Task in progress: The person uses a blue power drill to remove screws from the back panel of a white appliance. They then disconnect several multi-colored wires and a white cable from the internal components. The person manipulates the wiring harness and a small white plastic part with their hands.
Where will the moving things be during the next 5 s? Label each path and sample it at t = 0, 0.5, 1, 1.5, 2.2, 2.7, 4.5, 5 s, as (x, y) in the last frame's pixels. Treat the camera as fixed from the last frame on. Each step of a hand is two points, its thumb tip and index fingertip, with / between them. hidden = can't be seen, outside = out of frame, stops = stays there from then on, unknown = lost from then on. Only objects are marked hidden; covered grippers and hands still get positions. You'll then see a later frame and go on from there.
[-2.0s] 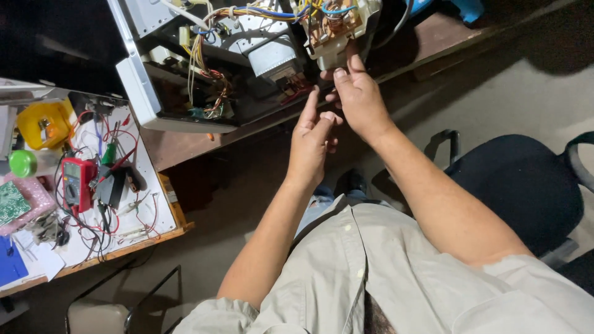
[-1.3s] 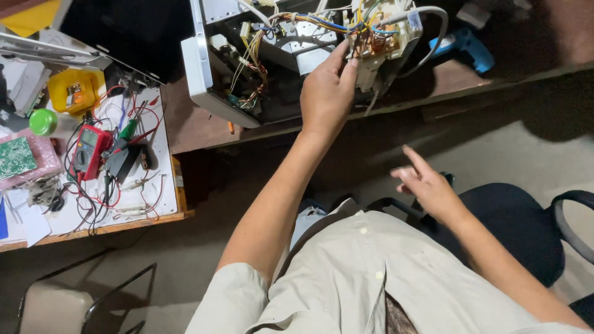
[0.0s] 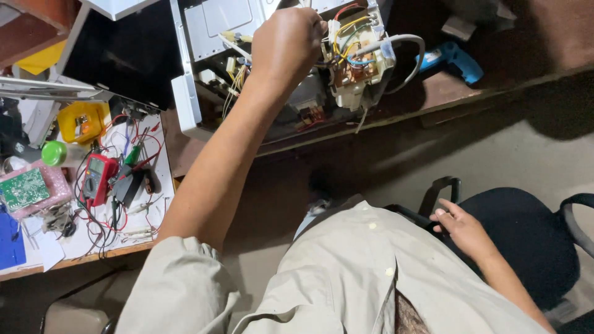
multi-colored wiring harness: (327, 61) (320, 71) (316, 71) (327, 82) (323, 81) (298, 77) stops
left hand: (324, 24)/(314, 38) (335, 37)/(314, 32) (322, 28)/(323, 23) (329, 54)/(329, 50) (329, 36)/(322, 48) (308, 42)/(323, 40) unknown
right hand: (439, 209)/(440, 199) (410, 185)/(412, 181) (400, 182)/(405, 181) (398, 191)/(405, 192) (405, 200)/(409, 199) (440, 243)/(450, 248) (347, 299)/(361, 301) (371, 256)/(379, 257)

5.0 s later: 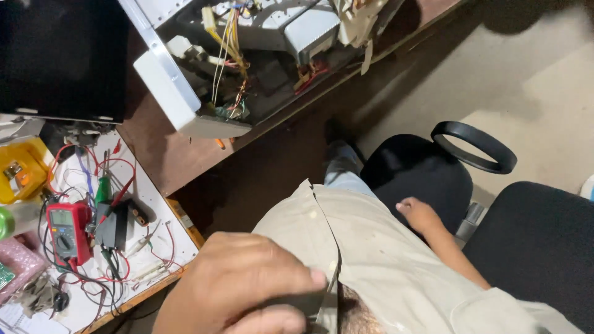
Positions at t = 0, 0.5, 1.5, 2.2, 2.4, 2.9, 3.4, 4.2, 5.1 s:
red wire with metal terminal: hidden hidden hidden (325, 66) (325, 66) (325, 66) (327, 77) (314, 67) (309, 70)
left hand: (305, 300)/(322, 272) (281, 219)/(277, 225) (354, 249)/(360, 260) (296, 227)/(303, 242) (303, 218)/(300, 231) (342, 93)/(340, 93) (351, 86)/(351, 90) (356, 65)/(358, 69) (352, 65)/(355, 64)
right hand: (400, 200)/(407, 199) (447, 145)/(452, 137) (439, 90)/(443, 85) (439, 128)/(444, 136) (421, 143)/(431, 149) (358, 76)/(375, 63) (378, 61)/(381, 49) (378, 65)/(375, 54) (380, 59)/(377, 52)

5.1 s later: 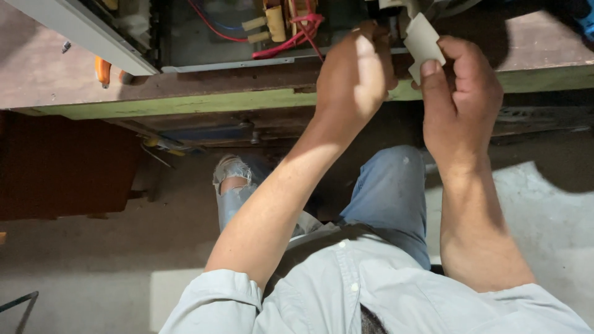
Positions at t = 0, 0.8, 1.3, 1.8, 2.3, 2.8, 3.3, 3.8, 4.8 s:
red wire with metal terminal: (316, 50) (323, 46) (326, 54) (333, 38) (329, 40) (334, 38) (334, 33) (346, 31) (351, 32)
left hand: (381, 58)/(386, 62) (324, 71)/(330, 54) (353, 72)/(355, 73) (380, 58)/(374, 45) (374, 70)/(367, 56) (363, 55)/(363, 52) (380, 56)/(375, 45) (400, 49)/(382, 35) (382, 42)/(389, 22)
right hand: (432, 64)/(434, 49) (421, 68)/(428, 54) (423, 69)/(427, 55) (420, 73)/(421, 62) (417, 73)/(419, 59) (416, 73)/(416, 64) (422, 71)/(424, 57) (424, 70)/(422, 63) (419, 71)/(418, 72)

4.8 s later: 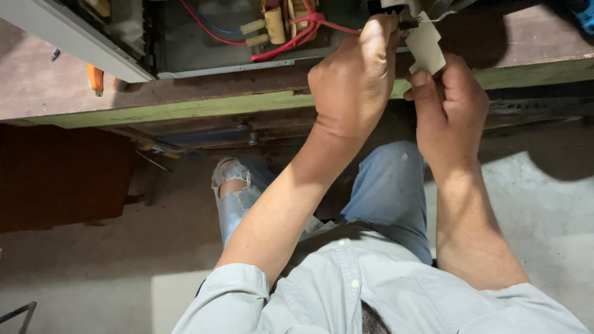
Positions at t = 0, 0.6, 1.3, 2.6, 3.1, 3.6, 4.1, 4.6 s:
small white plastic flap: (425, 46) (422, 48) (424, 46) (425, 48) (424, 48) (421, 49) (404, 50) hidden
red wire with metal terminal: (347, 30) (346, 26) (337, 29) (341, 30) (339, 27) (337, 42) (313, 64) (339, 64)
left hand: (380, 40)/(386, 20) (376, 38)/(385, 20) (394, 39)/(378, 18) (366, 48)/(377, 38) (380, 38)/(380, 29) (379, 64)/(376, 59) (327, 110)/(336, 105) (324, 114)/(336, 102)
right hand: (419, 70)/(417, 70) (419, 71)/(416, 72) (419, 75)/(416, 78) (417, 75)/(415, 75) (419, 76)/(416, 75) (412, 87)/(415, 82) (354, 104)/(347, 108) (357, 98)/(352, 109)

